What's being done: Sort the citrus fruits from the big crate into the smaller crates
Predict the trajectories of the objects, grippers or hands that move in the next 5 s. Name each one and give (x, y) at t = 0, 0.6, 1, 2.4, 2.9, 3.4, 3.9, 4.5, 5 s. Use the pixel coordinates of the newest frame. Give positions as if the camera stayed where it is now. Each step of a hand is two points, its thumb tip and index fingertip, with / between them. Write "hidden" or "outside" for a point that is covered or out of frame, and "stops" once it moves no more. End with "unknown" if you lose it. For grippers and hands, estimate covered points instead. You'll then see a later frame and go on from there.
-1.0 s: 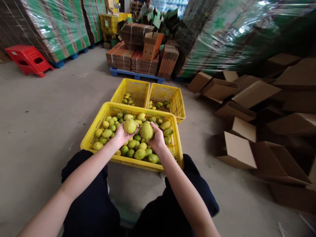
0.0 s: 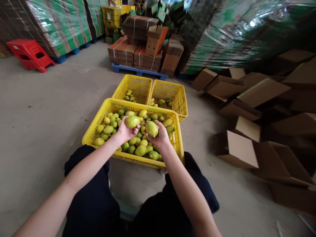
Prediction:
yellow lemon: (132, 122) (139, 121) (136, 124) (135, 126) (133, 124) (133, 128) (134, 127) (138, 127) (139, 124)
yellow-green lemon: (152, 129) (156, 122) (150, 123) (156, 132) (154, 133) (154, 134) (152, 132) (150, 132) (150, 130)
left hand: (128, 117)/(140, 120) (139, 119)/(140, 115) (134, 131)/(138, 117) (132, 118)/(140, 118) (131, 115)/(137, 116) (132, 119)/(137, 120) (133, 121)/(139, 119) (135, 121)/(141, 121) (137, 120)/(143, 120)
right hand: (154, 121)/(148, 120) (158, 119)/(158, 112) (145, 129)/(151, 117) (159, 124)/(153, 124) (154, 123)/(152, 125) (153, 123)/(152, 124) (155, 125)/(150, 123) (151, 126)/(149, 125) (153, 126)/(152, 122)

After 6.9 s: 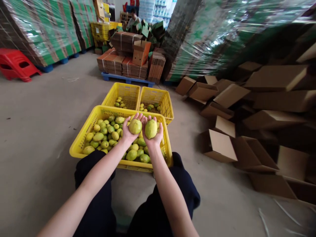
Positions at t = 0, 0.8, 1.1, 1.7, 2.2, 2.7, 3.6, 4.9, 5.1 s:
yellow lemon: (135, 126) (137, 127) (137, 127) (136, 125) (132, 129) (129, 126) (127, 133) (134, 128) (134, 129)
yellow-green lemon: (151, 128) (149, 128) (148, 129) (151, 129) (148, 134) (145, 133) (142, 134) (148, 132) (146, 134)
left hand: (131, 117)/(136, 112) (134, 121)/(135, 118) (133, 123)/(135, 120) (134, 116)/(136, 117) (130, 116)/(129, 121) (126, 120)/(129, 118) (123, 126)/(129, 125) (132, 121)/(135, 117) (131, 122)/(134, 117)
right hand: (159, 121)/(155, 118) (156, 125)/(153, 122) (152, 125)/(151, 123) (156, 120)/(153, 119) (150, 124)/(149, 126) (149, 123)/(146, 124) (146, 125)/(141, 125) (156, 124)/(151, 122) (156, 127)/(149, 121)

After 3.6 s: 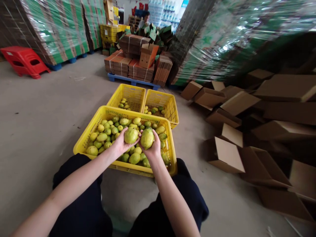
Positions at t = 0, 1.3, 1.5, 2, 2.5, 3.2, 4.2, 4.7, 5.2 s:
yellow lemon: (131, 136) (137, 131) (137, 133) (133, 130) (122, 149) (124, 102) (132, 104) (137, 104) (137, 104)
yellow-green lemon: (147, 138) (154, 137) (151, 138) (154, 136) (170, 145) (161, 144) (145, 194) hidden hidden
left hand: (128, 129)/(134, 127) (137, 124)/(140, 120) (136, 125)/(140, 121) (132, 124)/(137, 120) (121, 148)/(127, 143) (120, 112)/(126, 115) (113, 151)/(111, 154) stops
right hand: (152, 130)/(147, 129) (162, 129)/(157, 126) (161, 132)/(155, 126) (159, 130)/(156, 125) (174, 139)/(170, 135) (163, 136)/(160, 134) (139, 186)/(135, 178) (154, 143)/(154, 141) (147, 162)/(147, 156)

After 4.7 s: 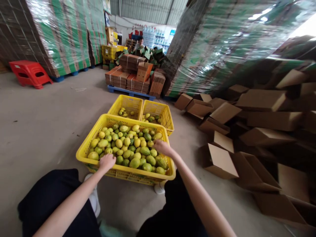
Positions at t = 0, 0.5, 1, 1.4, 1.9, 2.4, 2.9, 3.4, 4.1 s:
elongated green-yellow lemon: (145, 151) (145, 151) (145, 151) (145, 151) (144, 150) (178, 130) (177, 134) (164, 137) (155, 136)
large blemished green lemon: (124, 128) (124, 128) (124, 128) (124, 128) (124, 128) (124, 128) (124, 128) (133, 118) (138, 132)
left hand: (114, 156)/(112, 160) (113, 157)/(112, 161) (113, 159)/(110, 158) (112, 156)/(111, 155) (114, 157)/(112, 157) (118, 148)/(119, 147) unknown
right hand: (153, 147)/(153, 145) (147, 166)/(146, 161) (154, 169)/(152, 165) (148, 160)/(147, 158) (144, 154)/(143, 148) (179, 128)/(173, 127) (176, 130)/(173, 131) (163, 136)/(162, 136) (158, 138)/(155, 135)

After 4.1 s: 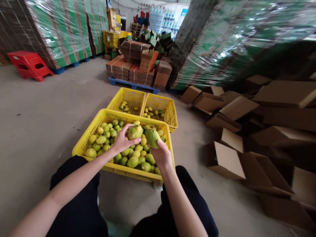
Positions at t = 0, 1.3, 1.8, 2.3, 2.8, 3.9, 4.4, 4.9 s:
elongated green-yellow lemon: (153, 138) (143, 136) (143, 139) (138, 141) (133, 144) (132, 131) (133, 131) (129, 131)
large blemished green lemon: (135, 132) (129, 131) (131, 135) (140, 139) (145, 144) (147, 136) (146, 135) (141, 138)
left hand: (140, 140)/(135, 128) (133, 138)/(131, 125) (127, 125)/(134, 134) (142, 144)/(141, 134) (136, 144)/(134, 142) (137, 139)/(133, 125) (137, 140)/(136, 124) (135, 131)/(132, 128)
right hand: (156, 140)/(153, 137) (141, 142)/(145, 133) (144, 133)/(140, 136) (144, 136)/(136, 136) (152, 135)/(137, 134) (140, 138)/(149, 129) (140, 138)/(149, 129) (134, 139)/(142, 132)

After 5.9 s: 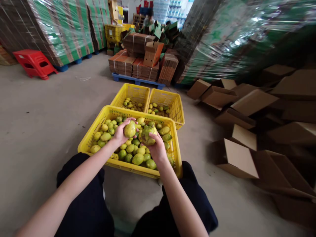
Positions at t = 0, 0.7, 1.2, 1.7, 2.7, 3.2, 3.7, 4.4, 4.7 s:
elongated green-yellow lemon: (130, 129) (131, 132) (130, 134) (132, 130) (137, 128) (138, 128) (131, 129) (121, 133) (112, 149)
large blemished green lemon: (149, 135) (147, 136) (147, 138) (147, 137) (152, 132) (151, 132) (147, 135) (143, 139) (145, 146)
left hand: (131, 121)/(134, 120) (131, 122)/(137, 125) (133, 124)/(139, 125) (129, 125)/(136, 125) (138, 127)/(138, 119) (139, 137)/(139, 121) (136, 125)/(133, 124) (119, 126)/(126, 126) (110, 137)/(114, 136)
right hand: (149, 133)/(149, 129) (151, 131)/(144, 132) (151, 133)/(145, 131) (151, 129)/(142, 131) (148, 132)/(154, 127) (144, 137)/(154, 126) unknown

